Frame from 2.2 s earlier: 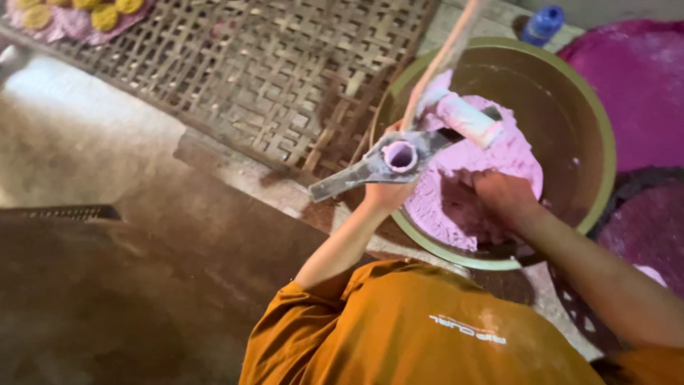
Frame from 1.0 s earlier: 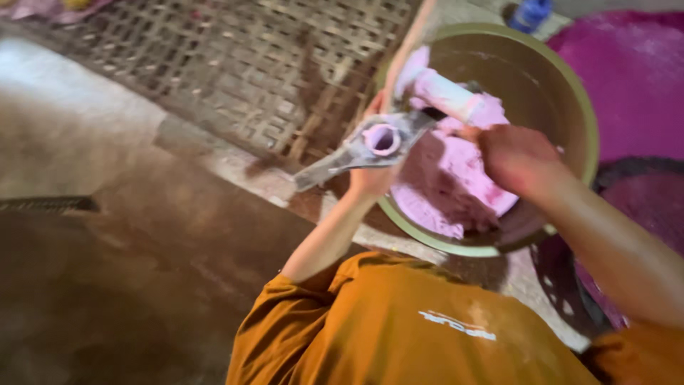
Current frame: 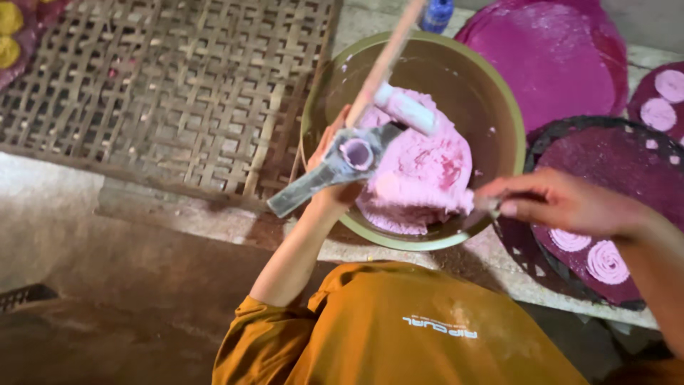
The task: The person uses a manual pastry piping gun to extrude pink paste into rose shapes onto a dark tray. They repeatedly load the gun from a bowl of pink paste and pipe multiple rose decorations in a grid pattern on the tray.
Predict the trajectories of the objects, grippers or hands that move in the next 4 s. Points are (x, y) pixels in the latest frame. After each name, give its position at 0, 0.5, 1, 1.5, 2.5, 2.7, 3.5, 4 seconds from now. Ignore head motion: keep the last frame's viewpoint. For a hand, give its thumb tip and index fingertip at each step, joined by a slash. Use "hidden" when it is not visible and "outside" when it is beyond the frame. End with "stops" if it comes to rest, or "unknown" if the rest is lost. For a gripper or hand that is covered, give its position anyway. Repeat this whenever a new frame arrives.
wooden-handled press with copper barrel: (355, 155) (363, 173) (328, 146) (336, 128) (366, 158) (331, 143) (310, 147) (327, 151)
wooden-handled white plunger: (379, 91) (420, 120) (356, 67) (344, 59) (411, 110) (355, 90) (333, 72) (346, 76)
small wooden-handled spatula: (483, 202) (487, 170) (394, 165) (396, 175) (449, 176) (422, 162) (431, 163) (413, 150)
left hand: (378, 151)/(358, 116) (389, 182)/(378, 139) (360, 139)/(320, 94) (354, 127)/(337, 100) (389, 175)/(373, 128) (349, 152)/(338, 123) (333, 139)/(315, 112) (335, 143)/(306, 102)
right hand: (496, 212)/(471, 201) (418, 186)/(403, 169) (409, 189)/(400, 156) (411, 194)/(405, 168) (422, 182)/(421, 170) (458, 187)/(444, 168) (430, 171)/(428, 150) (420, 163)/(418, 146)

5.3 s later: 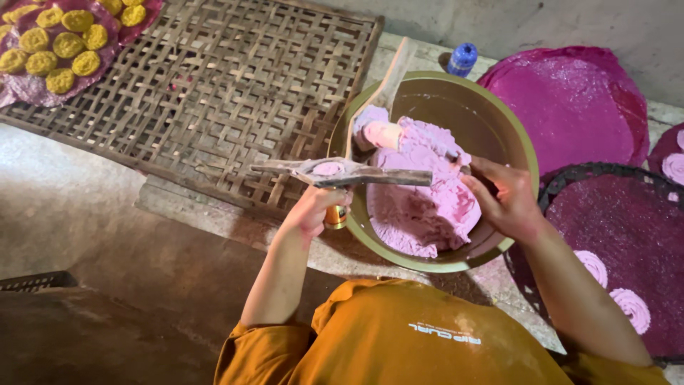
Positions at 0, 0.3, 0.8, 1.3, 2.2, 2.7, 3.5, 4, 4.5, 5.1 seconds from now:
wooden-handled press with copper barrel: (331, 173) (307, 159) (420, 212) (401, 240) (460, 193) (489, 183) outside outside (608, 199) (535, 222)
wooden-handled white plunger: (374, 120) (326, 90) (534, 189) (439, 269) (520, 211) (543, 212) outside outside (679, 208) (591, 214)
small wooden-handled spatula: (460, 165) (439, 194) (404, 176) (370, 160) stops
round black tray with purple liner: (620, 257) (620, 257) (620, 257) (620, 257) (620, 257) (620, 257) (648, 213) (599, 209) (584, 194) (592, 174)
left hand: (349, 197)/(354, 181) (334, 179)/(335, 162) (426, 246)/(445, 217) (425, 273)/(431, 241) (375, 188)/(373, 177) (373, 188)/(394, 183) (507, 205)/(509, 189) (500, 211)/(489, 199) (493, 192)/(467, 162) (491, 136)/(534, 122)
right hand: (465, 180)/(466, 159) (446, 209)/(438, 186) (583, 176)/(529, 100) (449, 270)/(440, 244) (474, 285)/(460, 225) (491, 274)/(472, 230) outside outside outside/(637, 228) (646, 249)/(579, 250)

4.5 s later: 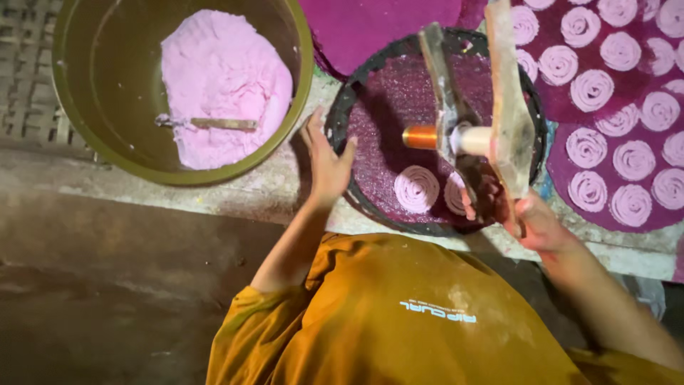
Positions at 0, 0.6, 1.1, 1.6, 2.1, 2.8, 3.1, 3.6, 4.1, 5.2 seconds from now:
wooden-handled press with copper barrel: (449, 137) (389, 171) (382, 147) (366, 146) (361, 138) (366, 126) (386, 165) (385, 121) (388, 165) (430, 165)
wooden-handled white plunger: (508, 139) (438, 153) (421, 127) (405, 128) (406, 120) (408, 106) (427, 140) (426, 101) (428, 143) (476, 159)
left hand: (353, 138)/(317, 107) (307, 84)/(362, 54) (323, 75)/(329, 61) (299, 58)/(311, 57) (283, 37)/(300, 38) (285, 23)/(305, 22) (307, 58)/(328, 56) (309, 6)/(330, 8) (311, 55)/(333, 61) (396, 46)/(409, 74)
right hand: (528, 202)/(477, 162) (480, 188)/(432, 191) (459, 153)/(453, 192) (446, 157)/(446, 200) (449, 151)/(448, 193) (442, 132)/(453, 174) (472, 165)/(463, 207) (458, 127)/(457, 156) (469, 167)/(460, 209) (507, 189)/(476, 218)

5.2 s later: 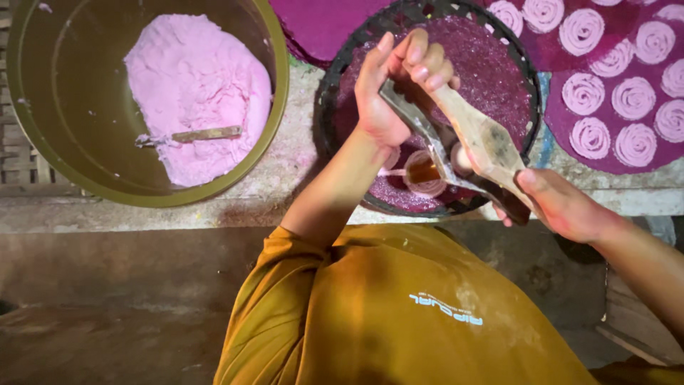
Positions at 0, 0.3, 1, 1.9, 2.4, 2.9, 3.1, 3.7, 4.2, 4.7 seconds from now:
wooden-handled press with copper barrel: (440, 160) (445, 139) (470, 122) (524, 160) (552, 164) (559, 157) (545, 150) (555, 160) (513, 144) (423, 149)
wooden-handled white plunger: (489, 148) (490, 125) (518, 121) (567, 178) (600, 184) (612, 177) (598, 171) (601, 184) (556, 155) (459, 120)
round black tray with purple liner: (430, 107) (430, 107) (430, 107) (430, 107) (430, 107) (430, 107) (430, 107) (437, 121) (434, 133) (456, 122)
left hand: (387, 40)/(405, 68) (395, 11)/(418, 40) (417, 137)/(421, 118) (387, 132)/(389, 111) (349, 102)/(360, 83) (259, 96)/(270, 77) (358, 156)/(376, 126) (363, 137)/(379, 111) (344, 168)/(331, 143) (346, 59)/(375, 42)
right hand: (527, 172)/(495, 204) (522, 156)/(496, 178) (542, 157)/(501, 158) (570, 224)/(507, 197) (598, 234)/(534, 197) (601, 229)/(537, 199) (593, 223)/(527, 192) (600, 231)/(530, 198) (570, 198)/(503, 186) (496, 141)/(481, 182)

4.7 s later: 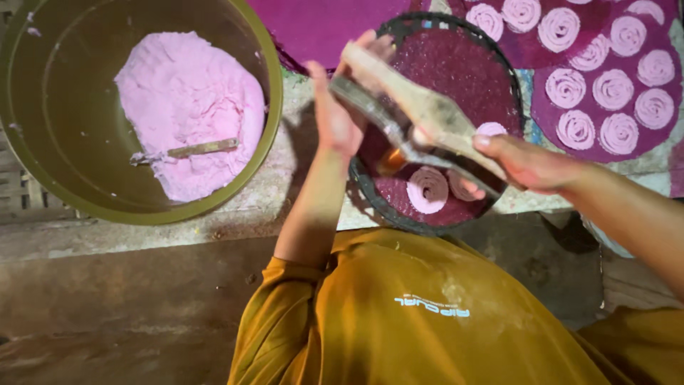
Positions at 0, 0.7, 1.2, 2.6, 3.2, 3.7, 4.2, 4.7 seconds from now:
wooden-handled press with copper barrel: (408, 150) (470, 106) (461, 114) (379, 146) (382, 150) (357, 131) (401, 126) (351, 151)
wooden-handled white plunger: (440, 121) (518, 96) (507, 101) (401, 116) (414, 119) (385, 103) (433, 97) (376, 122)
round black tray with purple liner: (438, 123) (407, 111) (412, 102) (426, 104) stops
left hand: (330, 68)/(357, 51) (332, 134)/(311, 116) (293, 116)/(276, 109) (280, 72)/(307, 83) (279, 67)/(308, 79) (251, 46)/(283, 60) (312, 38)/(337, 51) (244, 69)/(274, 83)
right hand: (476, 139)/(466, 178) (545, 126)/(490, 142) (537, 136)/(495, 153) (440, 125)/(452, 154) (453, 132)/(471, 166) (419, 115)/(421, 133) (469, 110)/(476, 135) (411, 132)/(420, 154)

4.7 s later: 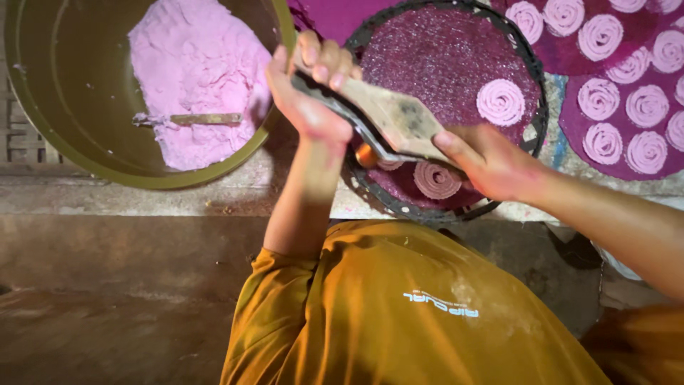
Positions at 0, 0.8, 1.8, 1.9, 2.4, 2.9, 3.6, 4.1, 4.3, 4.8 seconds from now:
wooden-handled press with copper barrel: (376, 148) (411, 95) (399, 90) (413, 79) (480, 101) (511, 121) (533, 127) (567, 133) (490, 148) (386, 286)
wooden-handled white plunger: (406, 121) (440, 68) (433, 73) (449, 64) (519, 99) (550, 126) (570, 136) (605, 146) (528, 148) (449, 303)
round black tray with purple liner: (442, 109) (442, 109) (442, 109) (442, 109) (442, 109) (436, 118) (440, 123) (456, 120) (460, 126) (527, 145)
left hand: (279, 49)/(308, 68) outside/(347, 12) (377, 117)/(369, 87) (379, 123)/(371, 97) (378, 163)/(379, 154) (378, 171)/(377, 165) (373, 177)/(372, 173) (361, 188)/(371, 172) (373, 188)/(381, 171) (420, 299)/(421, 286)
right hand: (440, 136)/(442, 159) (471, 93)/(465, 100) (464, 94)/(459, 114) (477, 89)/(466, 110) (552, 133)/(498, 136) (574, 163)/(513, 156) (590, 175)/(530, 167) (613, 193)/(550, 176) (513, 198)/(506, 191) (495, 302)/(494, 244)

